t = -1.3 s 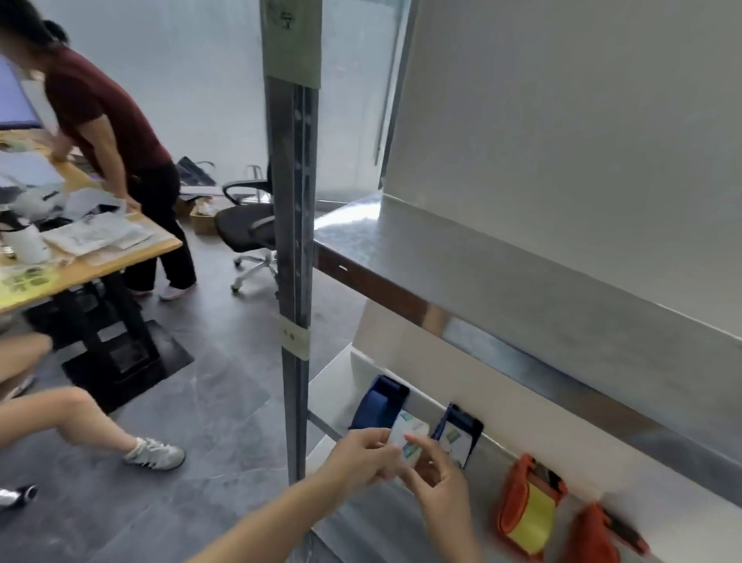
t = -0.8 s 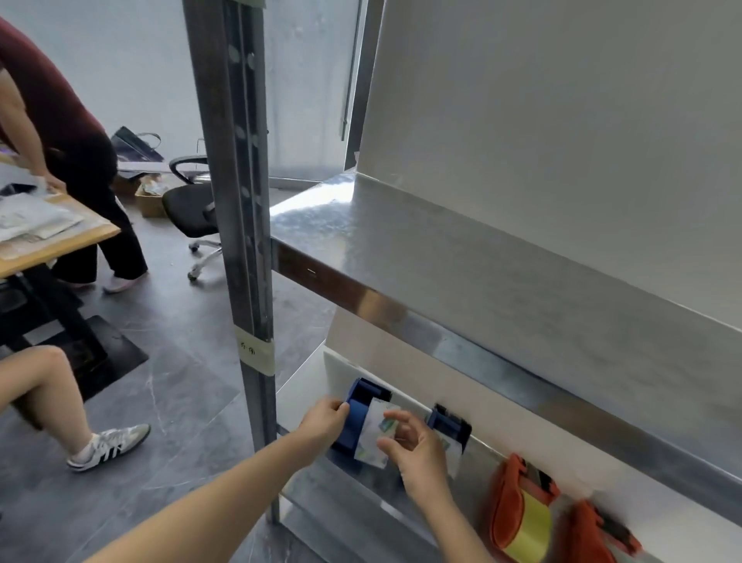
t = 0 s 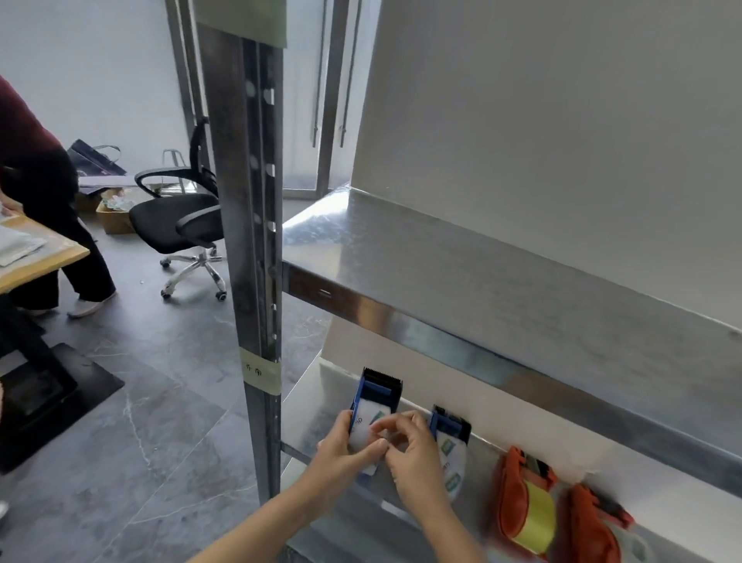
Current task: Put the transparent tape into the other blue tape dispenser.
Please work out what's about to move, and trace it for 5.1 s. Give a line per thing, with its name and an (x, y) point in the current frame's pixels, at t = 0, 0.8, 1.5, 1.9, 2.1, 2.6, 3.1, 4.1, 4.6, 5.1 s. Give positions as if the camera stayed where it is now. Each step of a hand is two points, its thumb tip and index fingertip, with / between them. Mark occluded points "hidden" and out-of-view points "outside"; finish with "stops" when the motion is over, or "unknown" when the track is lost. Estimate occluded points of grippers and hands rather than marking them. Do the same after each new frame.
transparent tape roll: (370, 426) (326, 460) (326, 476) (348, 503) (357, 511) (365, 514) (350, 517) (313, 501) (288, 549) (298, 547)
blue tape dispenser: (373, 410) (317, 433) (303, 426) (328, 444) (340, 450) (354, 459) (341, 464) (328, 473) (319, 506) (333, 498)
left hand: (393, 443)/(376, 430) (320, 528)/(327, 462) (308, 559)/(302, 500) outside/(286, 547) outside/(306, 546) outside/(352, 499) outside/(341, 500) outside/(308, 545) outside outside
right hand: (375, 443)/(367, 436) (340, 425)/(336, 439) (333, 423)/(336, 446) (385, 433)/(376, 454) (381, 435)/(386, 459) (392, 432)/(397, 451) (398, 393)/(409, 424) (364, 368)/(383, 378) (390, 357)/(387, 380) (332, 446)/(318, 459)

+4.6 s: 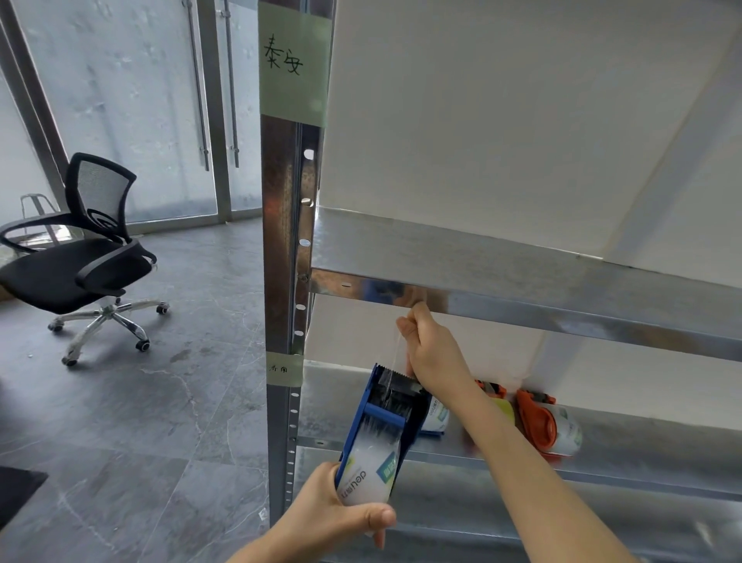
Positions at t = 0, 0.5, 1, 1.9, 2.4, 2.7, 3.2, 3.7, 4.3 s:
transparent tape roll: (368, 470) (368, 474) (360, 438) (371, 402) (372, 396) (372, 395) (372, 400) stops
blue tape dispenser: (380, 433) (380, 434) (364, 418) (370, 395) stops
left hand: (404, 514)/(387, 511) (404, 513)/(381, 496) (383, 428)/(378, 448) (376, 395)/(375, 394) (368, 398)/(374, 389) (361, 399)/(361, 387) (361, 408)/(361, 399) (356, 404)/(351, 390) (405, 378)/(402, 357)
right hand: (400, 318)/(404, 333) (372, 395)/(365, 407) (366, 410)/(364, 404) (380, 382)/(377, 381) (380, 397)/(382, 389) (376, 401)/(377, 393) (380, 403)/(383, 391) (383, 408)/(392, 394) (461, 385)/(458, 371)

